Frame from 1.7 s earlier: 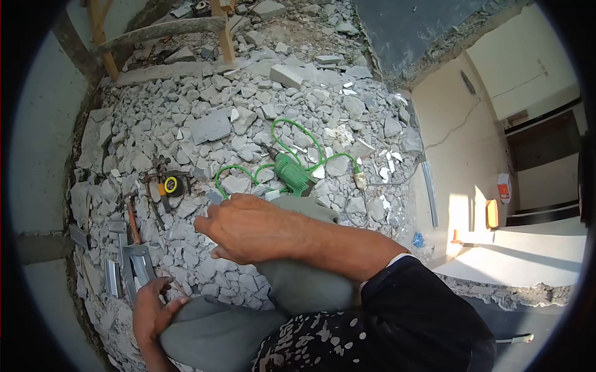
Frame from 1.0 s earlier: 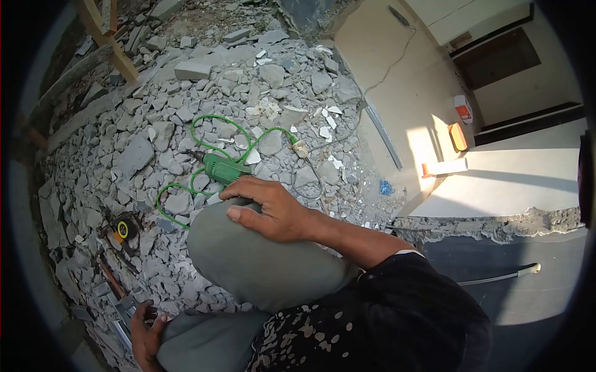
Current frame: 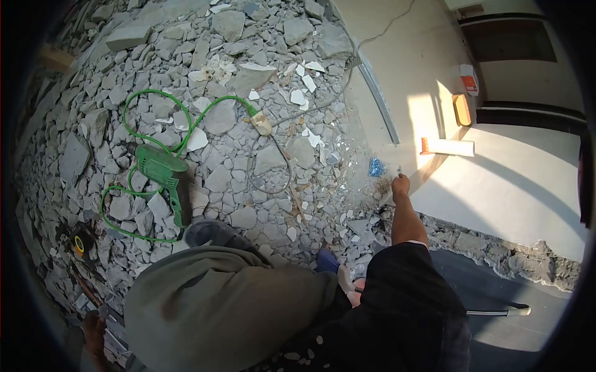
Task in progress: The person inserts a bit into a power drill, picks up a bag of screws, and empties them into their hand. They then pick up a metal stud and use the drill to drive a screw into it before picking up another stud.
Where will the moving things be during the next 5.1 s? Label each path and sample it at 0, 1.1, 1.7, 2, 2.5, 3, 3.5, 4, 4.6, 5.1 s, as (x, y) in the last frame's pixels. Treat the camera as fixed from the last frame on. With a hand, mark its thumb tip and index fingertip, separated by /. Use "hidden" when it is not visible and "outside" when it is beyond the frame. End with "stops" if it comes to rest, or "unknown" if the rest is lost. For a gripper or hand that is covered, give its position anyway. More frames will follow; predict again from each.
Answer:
clear plastic bag of blue screws: (376, 167) (376, 167) (375, 168) (377, 164) (235, 189) (128, 230) (131, 213) (129, 213) (132, 224) (138, 239)
handful of blue screws: hidden hidden hidden hidden hidden hidden hidden (139, 190) (148, 178) (137, 175)
left hand: (101, 319)/(97, 313) (76, 313)/(75, 307) (82, 327)/(76, 319) (70, 306)/(61, 295) (144, 195)/(158, 153) (122, 228)/(128, 206) (130, 231)/(119, 208) (141, 218)/(125, 208) (141, 225)/(137, 212) (130, 239)/(129, 207)
right hand: (397, 178)/(399, 172) (391, 176)/(391, 172) (389, 163)/(385, 169) (394, 156)/(391, 164) (288, 169)/(297, 176) (147, 158)/(127, 185) (150, 162)/(133, 179) (145, 155)/(126, 168) (151, 144)/(135, 160) (144, 134)/(125, 155)

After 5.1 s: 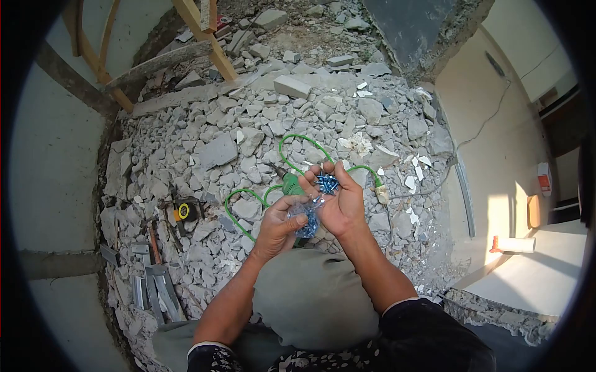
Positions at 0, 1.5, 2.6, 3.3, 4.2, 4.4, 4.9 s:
clear plastic bag of blue screws: (304, 220) (462, 238) hidden hidden hidden hidden hidden
handful of blue screws: (327, 183) hidden hidden (120, 295) (123, 286) (134, 288) (155, 306)
left hand: (303, 216)/(306, 200) (290, 196)/(291, 186) (117, 272)/(114, 262) (105, 287)/(108, 283) (109, 269)/(116, 274) (122, 271)/(130, 278) (149, 284)/(159, 300)
right hand: (341, 163)/(327, 168) (470, 235)/(469, 239) (98, 311)/(96, 303) (87, 305)/(70, 313) (215, 270)/(208, 255) (235, 239)/(239, 226) (285, 211)/(300, 182)

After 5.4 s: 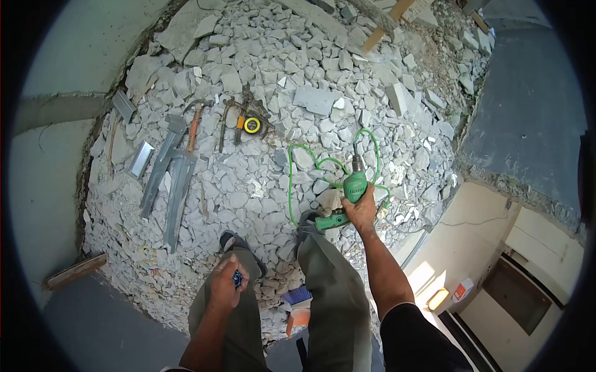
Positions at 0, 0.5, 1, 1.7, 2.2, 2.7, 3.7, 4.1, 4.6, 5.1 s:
green corded power drill: (354, 190) (499, 295) hidden hidden hidden hidden hidden hidden hidden hidden
left hand: (232, 257)/(241, 273) outside outside outside outside outside unknown
right hand: (345, 199)/(366, 181) (500, 334)/(535, 298) unknown

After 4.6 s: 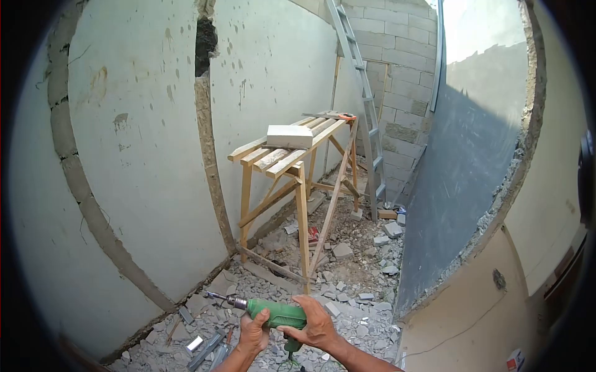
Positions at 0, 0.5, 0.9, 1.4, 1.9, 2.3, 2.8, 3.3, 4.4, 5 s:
green corded power drill: (277, 315) (292, 317) (287, 326) (289, 334) (322, 341) (325, 345) (318, 350) (303, 355) (222, 345) (234, 348)
left hand: (265, 310)/(264, 304) (271, 307)/(284, 297) (266, 316)/(282, 303) (259, 337)/(268, 328) (259, 348)/(263, 345) (257, 353)/(260, 350) outside outside (151, 362)/(153, 362) (192, 346)/(192, 346)
right hand: (284, 324)/(296, 296) (304, 338)/(295, 306) (317, 325)/(288, 309) (288, 346)/(285, 315) (319, 360)/(323, 331) (323, 361)/(330, 336) (313, 362)/(322, 337) (300, 366)/(304, 342) (215, 352)/(228, 335) (231, 357)/(236, 341)

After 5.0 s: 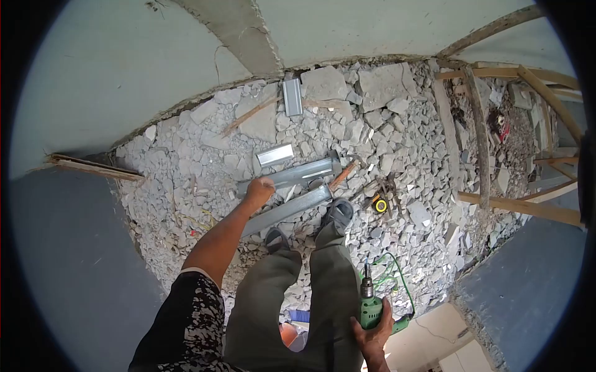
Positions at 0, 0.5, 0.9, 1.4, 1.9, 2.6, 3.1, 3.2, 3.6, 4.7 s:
green corded power drill: (372, 312) (388, 304) (394, 296) (390, 297) (391, 296) (385, 300) (394, 341) (415, 371) hidden hidden
short metal stud piece: (292, 97) (292, 97) (293, 92) (309, 100) (305, 116) (286, 154) (252, 224) (239, 275) hidden hidden
short metal stud piece: (275, 155) (275, 155) (275, 155) (275, 155) (275, 155) (287, 159) (242, 235) (231, 276) hidden hidden
left hand: (273, 189)/(272, 186) (303, 121)/(287, 110) (300, 108)/(280, 95) (304, 106)/(286, 94) (299, 134)/(289, 116) (275, 167)/(274, 146) (242, 256)/(259, 220) (229, 317)/(258, 260) unknown
right hand: (352, 321)/(385, 300) (367, 316)/(396, 292) (376, 306)/(402, 293) (371, 311)/(401, 290) (372, 307)/(402, 287) (366, 311)/(398, 290) (377, 350)/(412, 336) outside/(434, 366) unknown

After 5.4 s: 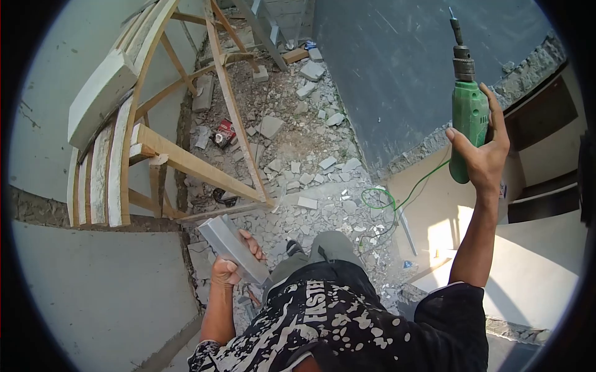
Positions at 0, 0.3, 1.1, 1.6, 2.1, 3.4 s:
green corded power drill: (468, 116) (448, 95) (362, 55) (347, 30) hidden (264, 43)
short metal stud piece: (233, 248) (241, 217) (346, 58) outside hidden (229, 32)
short metal stud piece: (239, 248) (247, 223) (355, 63) (334, 12) hidden (244, 49)
left hand: (236, 268)/(247, 239) (232, 229)/(245, 211) (341, 50)/(343, 54) outside/(336, 0) outside (221, 30)/(228, 25)
right hand: (455, 131)/(480, 84) (432, 107)/(455, 64) (366, 56)/(365, 55) (409, 111)/(420, 96) (367, 167)/(369, 170) (534, 39)/(535, 55)

